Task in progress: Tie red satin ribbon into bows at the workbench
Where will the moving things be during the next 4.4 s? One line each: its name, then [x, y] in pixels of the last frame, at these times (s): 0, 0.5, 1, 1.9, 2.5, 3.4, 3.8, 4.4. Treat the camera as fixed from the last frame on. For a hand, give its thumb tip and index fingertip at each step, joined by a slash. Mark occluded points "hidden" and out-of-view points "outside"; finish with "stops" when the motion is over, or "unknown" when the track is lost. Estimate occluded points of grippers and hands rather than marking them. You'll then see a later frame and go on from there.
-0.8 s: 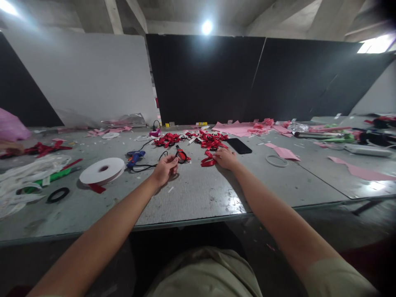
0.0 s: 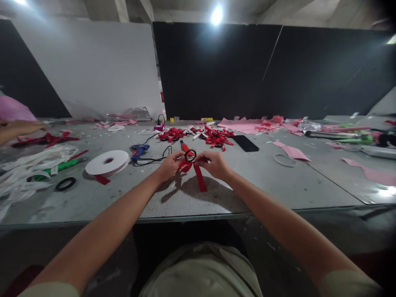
left hand: [189, 158]/[187, 160] [190, 164]/[191, 163] [187, 168]/[191, 165] [189, 168]/[191, 167] [191, 166]/[193, 166] [193, 164]/[191, 165] [194, 164]/[192, 166] [191, 162]/[191, 163]
right hand: [194, 163]/[194, 162] [197, 157]/[199, 158] [197, 157]/[197, 155] [198, 158]/[194, 157] [197, 160]/[194, 154] [197, 158]/[194, 160] [198, 158]/[194, 160] [195, 160]/[196, 144]

